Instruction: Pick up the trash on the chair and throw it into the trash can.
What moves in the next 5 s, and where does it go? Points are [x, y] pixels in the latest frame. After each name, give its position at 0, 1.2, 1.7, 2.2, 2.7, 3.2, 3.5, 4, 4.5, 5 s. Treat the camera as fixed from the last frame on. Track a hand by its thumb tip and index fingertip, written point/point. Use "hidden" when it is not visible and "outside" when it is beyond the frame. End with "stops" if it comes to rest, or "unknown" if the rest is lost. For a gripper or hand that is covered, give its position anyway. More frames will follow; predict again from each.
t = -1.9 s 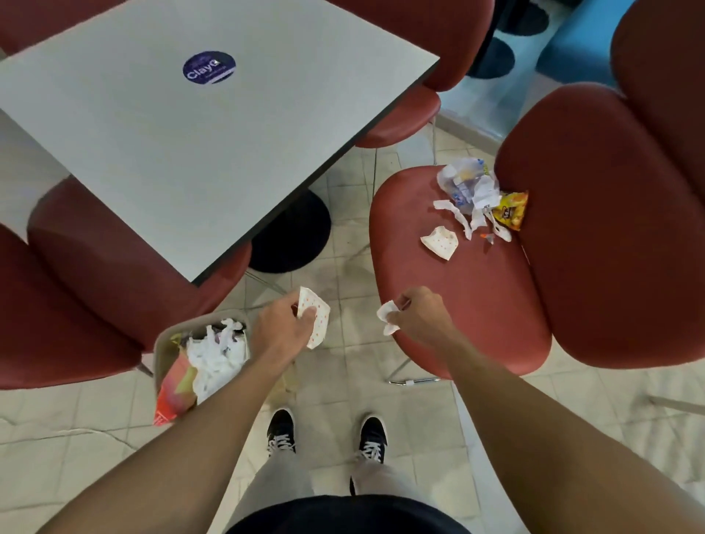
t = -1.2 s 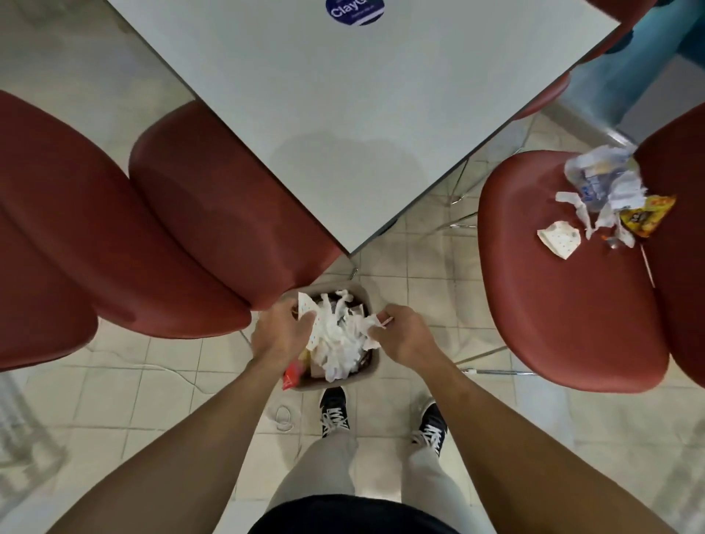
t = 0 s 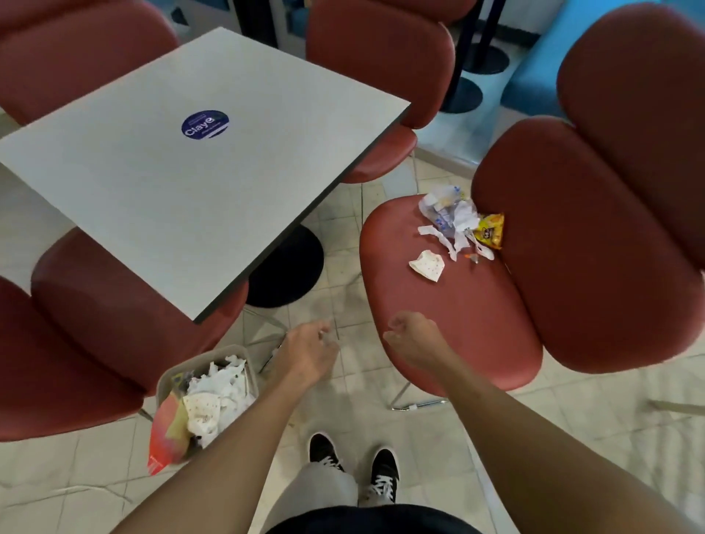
speckled white paper piece: [427, 265] [438, 260] [423, 283] [435, 283] [443, 270] [420, 285] [394, 301] [313, 340] [196, 403] [182, 396]
yellow snack wrapper: [489, 230] [489, 230] [489, 226] [497, 230] [504, 232] [469, 257] [443, 276] [362, 314] [257, 373] [217, 377]
left hand: [334, 338]/[332, 327] [460, 241]/[456, 232] [443, 267]/[440, 248] [449, 263]/[443, 250] [459, 246]/[452, 238] [429, 270]/[426, 268] [402, 291]/[391, 286] [312, 336]/[299, 338] [176, 402]/[157, 402] [180, 408]/[154, 393]
right hand: [389, 334]/[389, 336] [506, 228]/[510, 218] [495, 229]/[495, 214] [505, 233]/[506, 224] [516, 229]/[513, 229] [490, 262]/[479, 255] [462, 279]/[451, 269] [376, 318]/[366, 308] [258, 376]/[255, 368] [214, 403]/[212, 387]

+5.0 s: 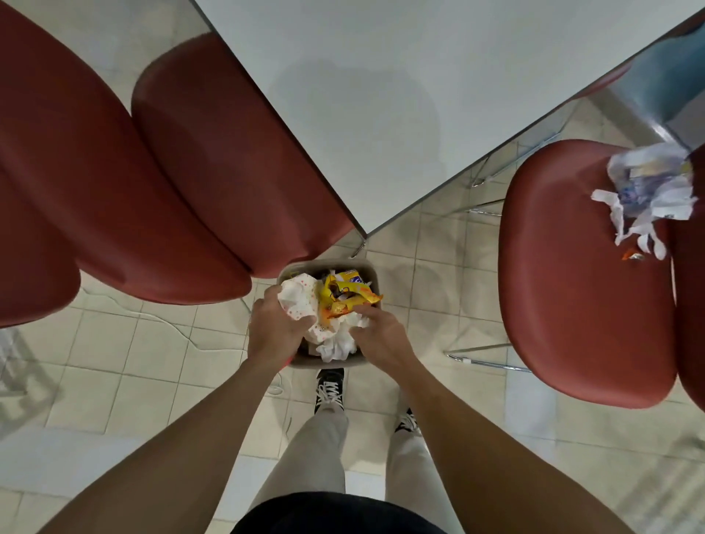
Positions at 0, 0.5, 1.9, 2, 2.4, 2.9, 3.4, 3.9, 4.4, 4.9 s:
torn white paper strip: [611, 209] [611, 209] [611, 209] [611, 209] [611, 209] [615, 216] [625, 207] [637, 223] [636, 263] [582, 302]
torn white paper with black print: [671, 200] [671, 200] [671, 200] [671, 200] [671, 200] [659, 204] [676, 202] [702, 211] [691, 265] [646, 284]
left hand: [315, 319]/[284, 291] [388, 318]/[372, 295] [673, 231]/[667, 214] [677, 226]/[671, 210] [663, 224]/[649, 190] [624, 230]/[608, 205] [622, 209]/[620, 204] [633, 222]/[644, 216] [628, 264]/[632, 261] [576, 311]/[585, 312]
right hand: [354, 329]/[349, 308] [426, 341]/[422, 325] outside outside [701, 209]/outside [671, 218]/[667, 208] [690, 219]/[687, 210] outside outside [696, 314]/[681, 300]

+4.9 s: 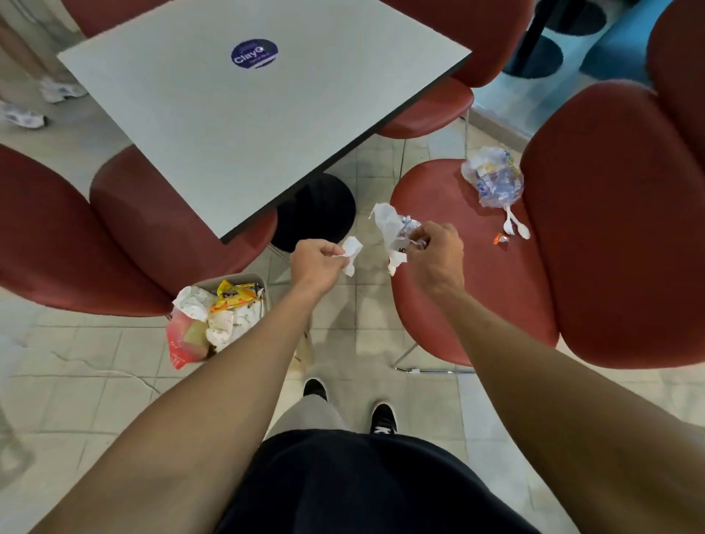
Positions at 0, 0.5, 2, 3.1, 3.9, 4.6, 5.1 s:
torn white paper strip: [350, 252] [224, 281] hidden hidden hidden hidden hidden
torn white paper with black print: [393, 232] [278, 248] [243, 315] hidden hidden hidden hidden
small orange wrapper scrap: [500, 239] [500, 239] [500, 239] [500, 239] [500, 238] [487, 245] [472, 240]
white plastic fork and spoon: [514, 224] [514, 224] [514, 224] [514, 224] [510, 221] [502, 233] [501, 256]
left hand: [347, 259]/[348, 257] [218, 300]/[223, 284] [232, 321]/[239, 305] [447, 223]/[453, 213] [514, 234]/[513, 230] [489, 233]/[494, 234] [472, 225]/[479, 226]
right hand: [420, 243]/[412, 237] [295, 256]/[289, 249] [263, 316]/[265, 298] [518, 223]/[512, 217] [518, 217]/[518, 215] [508, 225]/[511, 226] [501, 242]/[505, 242]

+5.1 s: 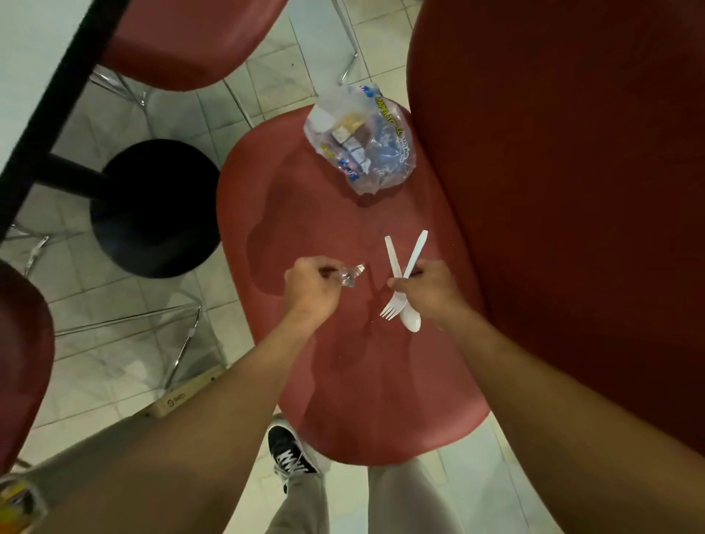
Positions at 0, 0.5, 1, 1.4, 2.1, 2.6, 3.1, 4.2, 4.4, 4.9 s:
torn white paper with black print: hidden hidden outside outside outside outside [53, 525] stops
small orange wrapper scrap: [351, 274] [227, 414] outside outside outside hidden hidden hidden hidden hidden
white plastic fork and spoon: [402, 286] [300, 426] [206, 530] outside outside hidden hidden hidden hidden hidden
left hand: [335, 271]/[347, 268] [203, 437]/[190, 447] outside outside outside outside outside [292, 214]/[287, 185] [332, 160]/[317, 117] [380, 94]/[348, 79]
right hand: [390, 284]/[396, 281] [265, 447]/[282, 448] outside outside outside outside outside [341, 227]/[381, 188] [374, 180]/[412, 145] [377, 147]/[407, 128]

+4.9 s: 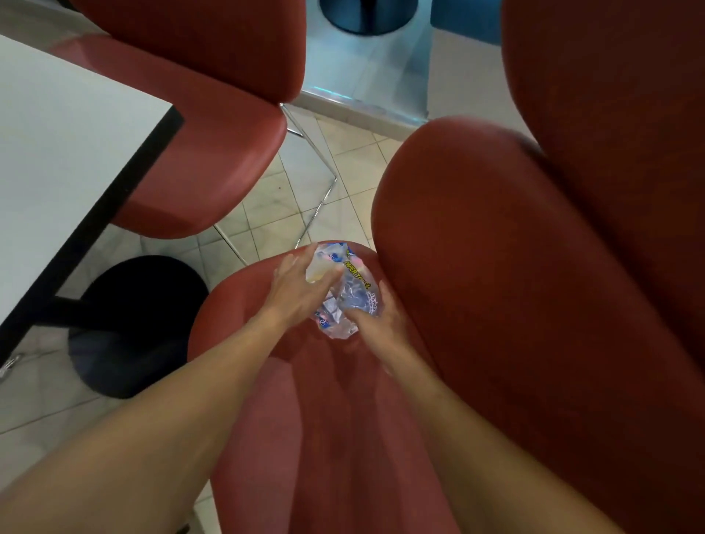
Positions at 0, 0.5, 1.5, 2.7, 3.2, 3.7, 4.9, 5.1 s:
clear printed plastic bag: [343, 290] [326, 319] [282, 358] outside outside outside outside outside
white plastic cap: hidden [361, 293] [355, 293] outside outside outside outside outside
left hand: [342, 266]/[316, 243] [326, 298]/[349, 315] [278, 382]/[278, 354] outside outside outside outside outside
right hand: [343, 308]/[373, 282] [325, 308]/[340, 290] [348, 309]/[347, 276] outside outside outside outside outside

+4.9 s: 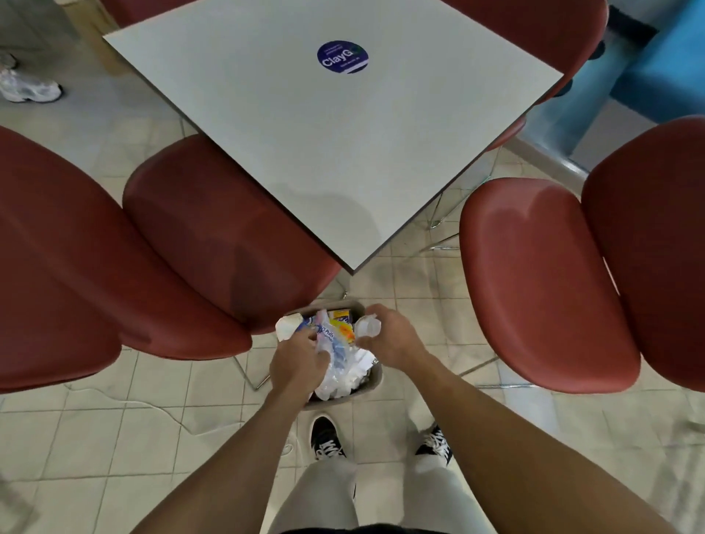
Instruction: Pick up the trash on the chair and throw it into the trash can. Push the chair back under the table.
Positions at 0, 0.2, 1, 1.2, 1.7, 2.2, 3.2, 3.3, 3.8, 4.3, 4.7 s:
clear printed plastic bag: [331, 347] [324, 352] [322, 353] [315, 356] [340, 376] [340, 376] hidden hidden hidden hidden hidden
white plastic cap: [368, 326] [354, 340] [349, 331] [349, 331] [349, 331] [349, 331] hidden hidden hidden hidden hidden
left hand: [325, 348]/[318, 335] [313, 355]/[307, 343] [352, 364]/[329, 339] [387, 369]/[369, 358] [532, 412]/[521, 391] [703, 418]/[692, 390] outside outside outside outside outside
right hand: [357, 341]/[365, 310] [343, 350]/[351, 323] [380, 358]/[380, 338] [419, 369]/[421, 345] [568, 424]/[577, 388] outside outside outside outside outside outside

